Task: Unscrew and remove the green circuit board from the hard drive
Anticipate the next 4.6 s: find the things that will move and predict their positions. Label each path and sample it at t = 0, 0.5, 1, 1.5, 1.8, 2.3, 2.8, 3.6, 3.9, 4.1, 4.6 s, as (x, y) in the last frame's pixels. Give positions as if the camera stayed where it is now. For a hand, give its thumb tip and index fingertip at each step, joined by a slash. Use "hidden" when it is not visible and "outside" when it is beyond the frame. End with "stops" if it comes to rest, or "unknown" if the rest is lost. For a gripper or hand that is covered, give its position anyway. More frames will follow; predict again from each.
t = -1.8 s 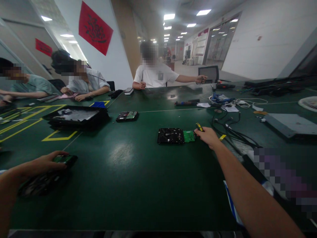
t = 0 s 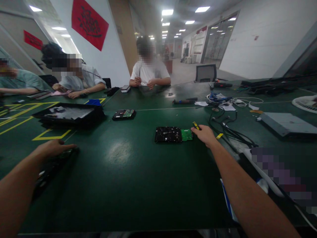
black hard drive: (168, 135) (168, 135) (168, 135) (170, 135) (170, 136) (163, 134) (159, 134) stops
right hand: (192, 128)/(195, 132) (192, 128)/(194, 128) (193, 129)/(195, 129) (186, 132)/(190, 131) (187, 132)/(188, 130) (191, 133)/(190, 130) (189, 127)/(191, 127) (181, 128)/(183, 126) (186, 126)/(187, 125) (189, 126)/(191, 126) (191, 125)/(194, 126)

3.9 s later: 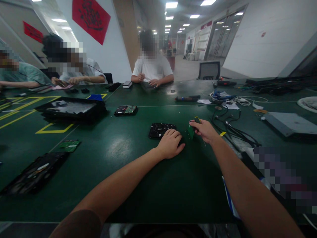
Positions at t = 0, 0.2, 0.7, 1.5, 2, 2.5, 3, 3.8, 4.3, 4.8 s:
green circuit board: (191, 132) (194, 132) (194, 132) (191, 132) (184, 128) (175, 131) (168, 136) (167, 135) (170, 134) (171, 135)
yellow and black screwdriver: (198, 122) (202, 122) (202, 123) (202, 124) (200, 123) (193, 126) (182, 131) (179, 131) (191, 124) (195, 127)
left hand: (185, 144)/(184, 138) (184, 144)/(182, 138) (189, 141)/(186, 137) (184, 141)/(183, 136) (171, 140)/(160, 123) (159, 132)/(158, 125) (164, 145)/(160, 137) (165, 145)/(165, 138) (175, 144)/(175, 134) (166, 142)/(173, 137)
right hand: (189, 123)/(190, 122) (192, 123)/(194, 123) (194, 123)/(197, 124) (195, 126)/(198, 126) (190, 124)/(192, 122) (183, 128)/(183, 126) (174, 135)/(176, 132) (173, 133)/(176, 134) (184, 123)/(187, 127) (193, 128)/(193, 126)

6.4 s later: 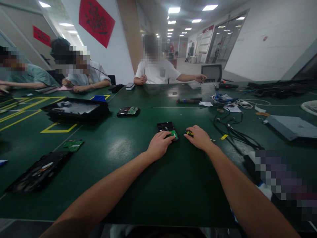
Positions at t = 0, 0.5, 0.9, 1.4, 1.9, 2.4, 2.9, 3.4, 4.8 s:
yellow and black screwdriver: (190, 134) (193, 130) (192, 132) (193, 132) (193, 131) (193, 130) (191, 131) (189, 130) (195, 129)
left hand: (171, 141)/(175, 136) (170, 141)/(175, 136) (170, 141)/(175, 136) (170, 141)/(175, 136) (170, 141)/(175, 136) (171, 141)/(175, 136) (171, 141)/(175, 136) (170, 141)/(175, 136) (170, 141)/(168, 132)
right hand: (185, 134)/(187, 130) (189, 129)/(189, 129) (189, 133)/(191, 133) (190, 132)/(189, 131) (189, 131)/(190, 132) (191, 130)/(192, 130) (189, 132)/(188, 130) (186, 131)/(186, 130) (192, 130)/(194, 130)

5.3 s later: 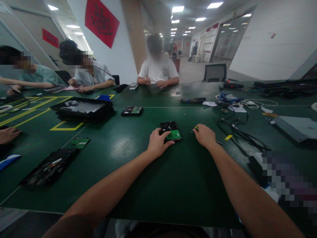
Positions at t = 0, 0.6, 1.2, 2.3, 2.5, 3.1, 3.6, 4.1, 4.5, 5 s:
black hard drive: (170, 131) (171, 131) (175, 132) (172, 135) (172, 135) (182, 148) stops
green circuit board: (174, 136) (172, 134) (172, 136) (165, 135) (164, 134) (175, 143) stops
yellow and black screwdriver: (197, 128) (197, 127) (198, 127) (200, 129) (199, 127) (191, 131) (185, 135) (184, 136) (184, 136) (186, 134)
left hand: (172, 141)/(170, 132) (174, 141)/(170, 132) (173, 144)/(173, 137) (171, 142)/(165, 132) (169, 142)/(166, 132) (173, 154)/(177, 143) stops
right hand: (194, 129)/(196, 129) (193, 128)/(196, 129) (194, 129)/(197, 130) (197, 129)/(199, 129) (196, 128)/(198, 128) (186, 133)/(186, 132) (181, 138)/(181, 138) (179, 139)/(181, 137) (179, 139)/(181, 137) (182, 136)/(182, 137)

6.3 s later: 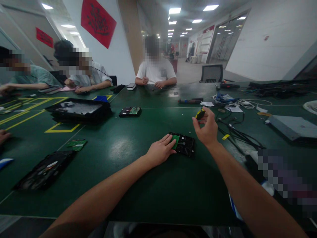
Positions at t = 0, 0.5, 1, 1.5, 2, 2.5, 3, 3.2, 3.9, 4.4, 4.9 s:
yellow and black screwdriver: (200, 115) (189, 120) (188, 120) (188, 122) (187, 122) (187, 122) (185, 121) stops
right hand: (194, 120)/(203, 107) (184, 125)/(190, 111) (184, 126)/(189, 112) (184, 127)/(188, 112) (184, 127)/(188, 113) (184, 127)/(187, 113) (183, 126)/(186, 112) (182, 127)/(185, 113) (183, 126)/(187, 112) stops

